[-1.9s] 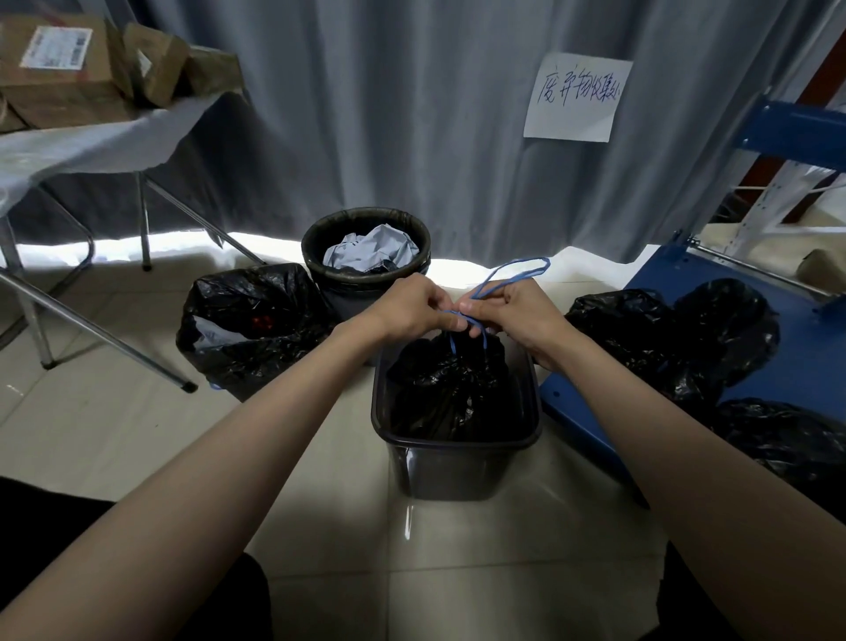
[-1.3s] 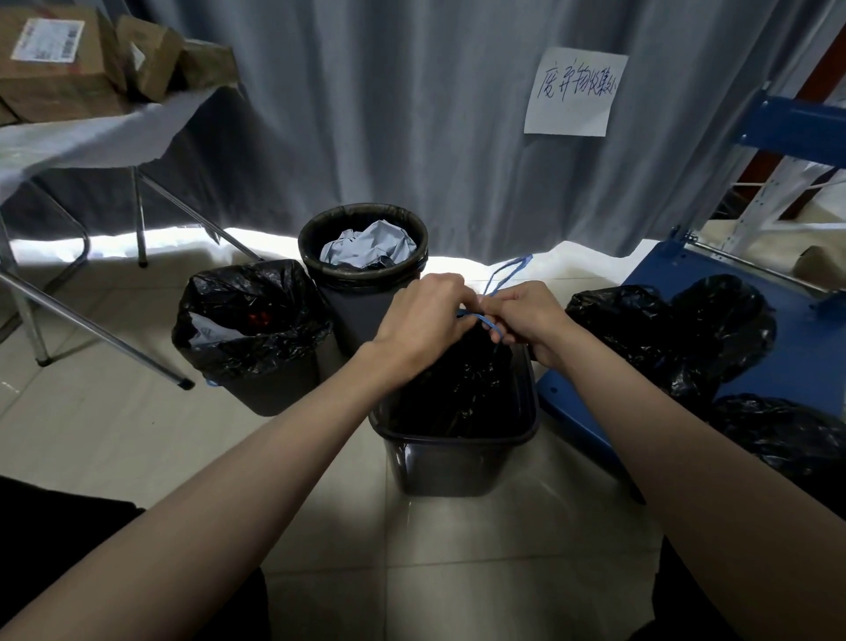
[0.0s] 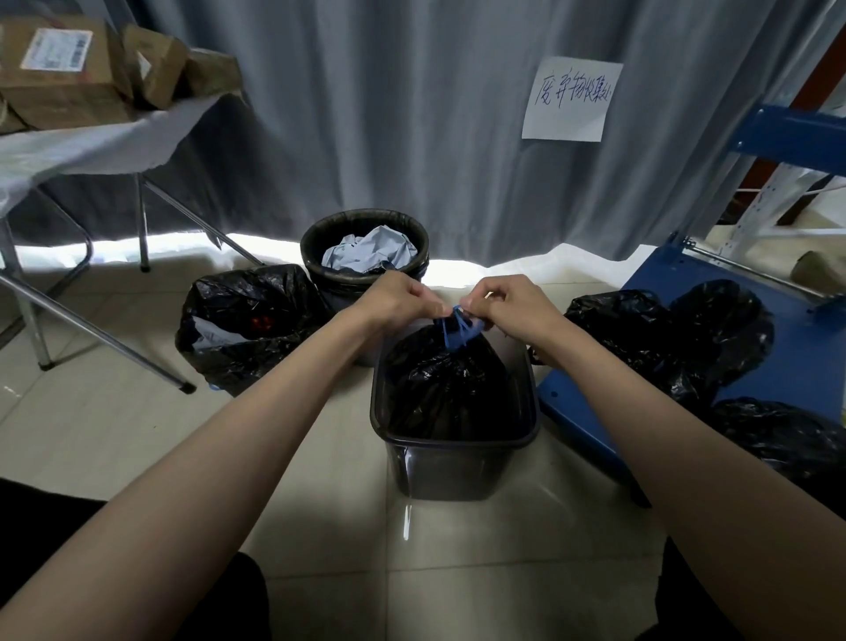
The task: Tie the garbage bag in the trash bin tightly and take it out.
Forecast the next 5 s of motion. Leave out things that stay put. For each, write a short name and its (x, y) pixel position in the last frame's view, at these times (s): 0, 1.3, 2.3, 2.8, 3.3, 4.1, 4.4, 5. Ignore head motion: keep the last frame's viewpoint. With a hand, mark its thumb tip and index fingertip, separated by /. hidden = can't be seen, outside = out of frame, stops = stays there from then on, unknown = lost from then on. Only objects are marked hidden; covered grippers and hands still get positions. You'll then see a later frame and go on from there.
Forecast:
left hand: (449, 310)/(442, 312) (464, 372)/(444, 334) (444, 359)/(437, 352) (448, 367)/(435, 357) (444, 344)/(448, 334) (464, 337)/(443, 301) (441, 326)/(436, 319) (477, 352)/(461, 337)
right hand: (461, 299)/(465, 311) (485, 356)/(488, 345) (468, 319)/(461, 325) (468, 342)/(469, 349) (465, 328)/(463, 331) (470, 319)/(463, 328) (476, 314)/(465, 321) (470, 319)/(463, 324)

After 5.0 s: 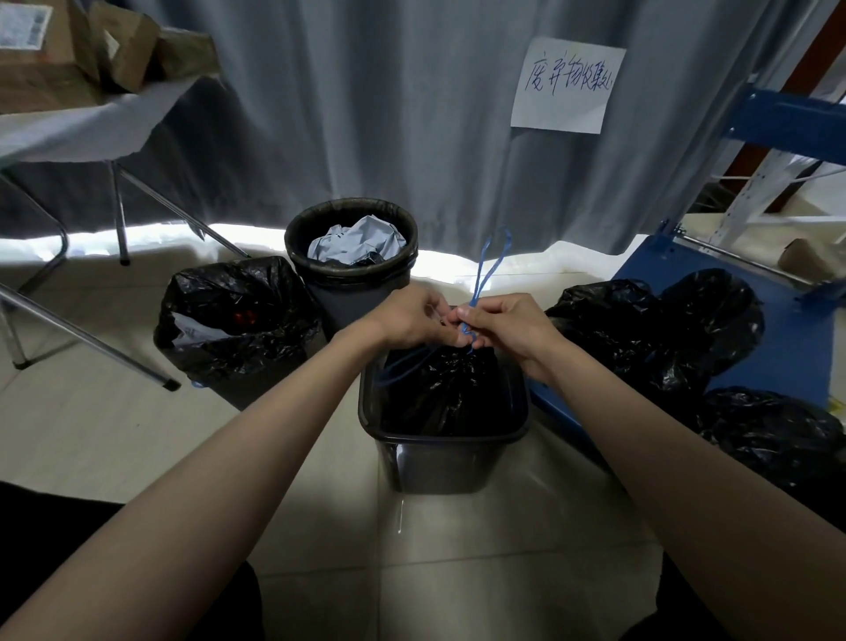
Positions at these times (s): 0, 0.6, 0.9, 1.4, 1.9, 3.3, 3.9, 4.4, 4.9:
filled black garbage bag with blue drawstring: (443, 385) (444, 388) (444, 388) (460, 396) (457, 394) (441, 384) (440, 386) (445, 395) (441, 387)
left hand: (467, 345)/(451, 331) (474, 339)/(475, 345) (475, 342)/(460, 346) (477, 339)/(470, 323) (477, 331)/(472, 331) (443, 332)/(448, 335) (435, 331)/(435, 333) (432, 331)/(436, 331) (425, 332)/(422, 338)
right hand: (459, 311)/(453, 317) (458, 312)/(460, 325) (468, 308)/(457, 317) (483, 314)/(479, 332) (473, 306)/(475, 301) (453, 337)/(457, 337) (472, 359)/(476, 356) (465, 375)/(476, 368) (465, 340)/(468, 355)

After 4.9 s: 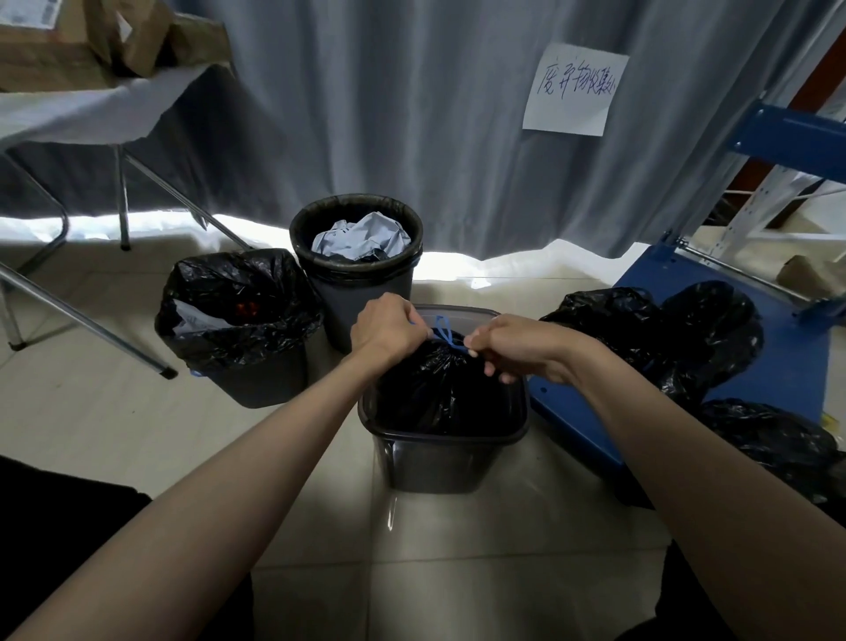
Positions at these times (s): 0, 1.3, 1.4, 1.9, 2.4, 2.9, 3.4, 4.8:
left hand: (428, 330)/(425, 336) (476, 283)/(450, 250) (461, 300)/(442, 260) (451, 320)/(446, 313) (456, 338)/(450, 321) (451, 335)/(445, 330) (471, 343)/(456, 335) (457, 330)/(441, 327)
right hand: (468, 340)/(471, 355) (449, 313)/(442, 325) (456, 311)/(443, 318) (462, 312)/(454, 312) (459, 318)/(457, 316) (462, 312)/(456, 315) (479, 317)/(473, 320) (457, 329)/(463, 306)

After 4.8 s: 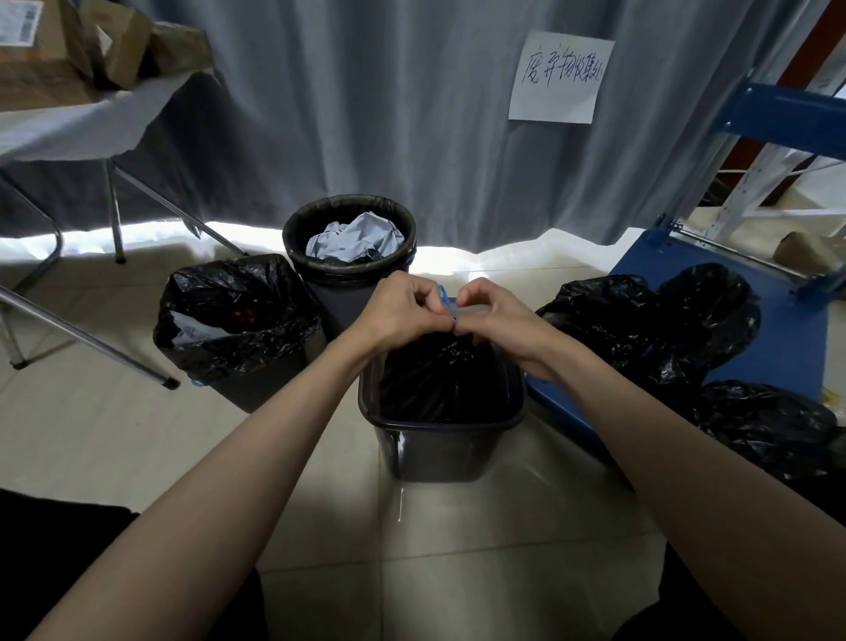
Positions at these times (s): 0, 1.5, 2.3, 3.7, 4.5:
filled black garbage bag with blue drawstring: (440, 377) (440, 378) (440, 381) (445, 324) (509, 188)
left hand: (454, 327)/(438, 325) (442, 322)/(441, 323) (432, 312)/(432, 315) (430, 230)/(436, 218) (530, 31)/(538, 28)
right hand: (454, 326)/(459, 303) (443, 330)/(458, 334) (460, 357)/(464, 361) (484, 251)/(467, 227) (579, 56)/(571, 32)

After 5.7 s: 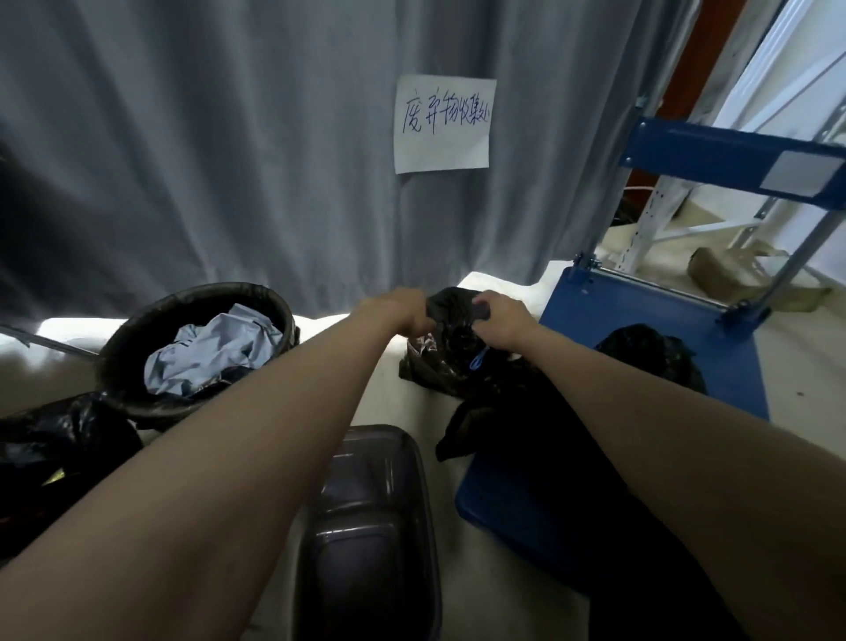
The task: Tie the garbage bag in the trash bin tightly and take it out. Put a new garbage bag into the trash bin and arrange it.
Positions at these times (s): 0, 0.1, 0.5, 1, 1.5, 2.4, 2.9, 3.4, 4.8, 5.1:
filled black garbage bag with blue drawstring: (449, 346) (458, 356) (467, 391) stops
empty black garbage bag: (500, 412) (500, 412) (540, 419) (597, 369) (483, 355) (120, 523) (264, 637) outside (311, 632) (312, 613)
left hand: (434, 324)/(422, 310) (450, 328)/(436, 316) (510, 435)/(492, 423) (530, 305)/(533, 292) (418, 238)/(427, 216) (142, 342)/(225, 322) (269, 553)/(288, 471) (336, 491)/(317, 447) (319, 443)/(278, 433) (262, 425)/(216, 449)
right hand: (475, 323)/(474, 301) (493, 324)/(488, 310) (562, 409)/(568, 402) (645, 320)/(636, 334) (514, 281)/(516, 254) (291, 494)/(309, 373) (345, 558)/(367, 532) (310, 454)/(341, 455) (396, 400)/(382, 410) (404, 398)/(402, 384)

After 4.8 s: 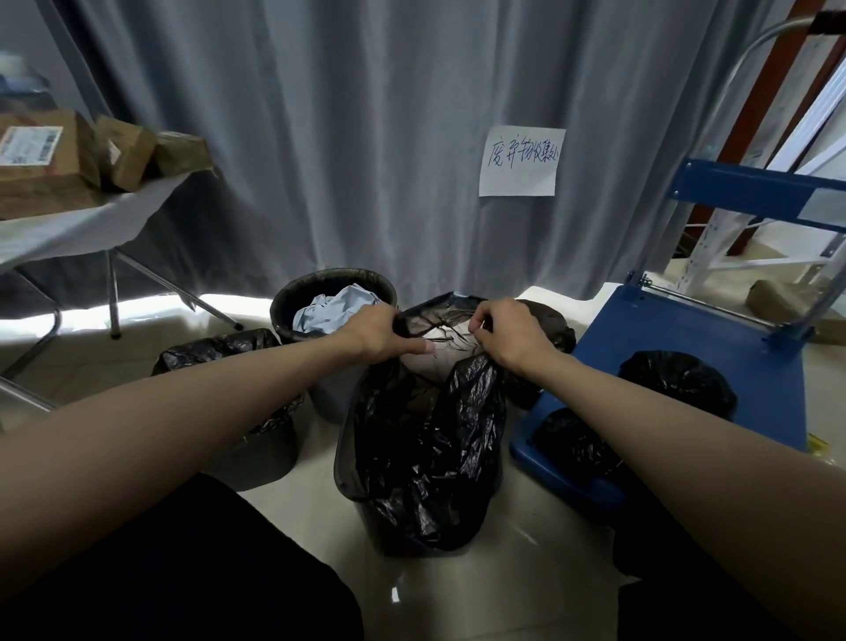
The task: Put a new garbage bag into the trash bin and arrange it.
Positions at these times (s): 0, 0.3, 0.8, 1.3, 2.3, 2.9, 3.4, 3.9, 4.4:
empty black garbage bag: (430, 436) (429, 430) (422, 438) (423, 433) (418, 436) (412, 438) (416, 434) (416, 429) (408, 435)
left hand: (434, 344)/(405, 342) (396, 336)/(374, 339) (373, 351)/(379, 344) (361, 368)/(376, 362) (337, 416)/(348, 408) (335, 384)/(339, 387) (367, 412)/(371, 363) (344, 373)/(346, 365) (330, 389)/(342, 386)
right hand: (482, 329)/(474, 331) (486, 331)/(486, 320) (484, 365)/(480, 359) (478, 375)/(478, 363) (483, 410)/(470, 426) (383, 434)/(427, 440) (410, 396)/(419, 389) (420, 397)/(413, 363) (432, 398)/(414, 380)

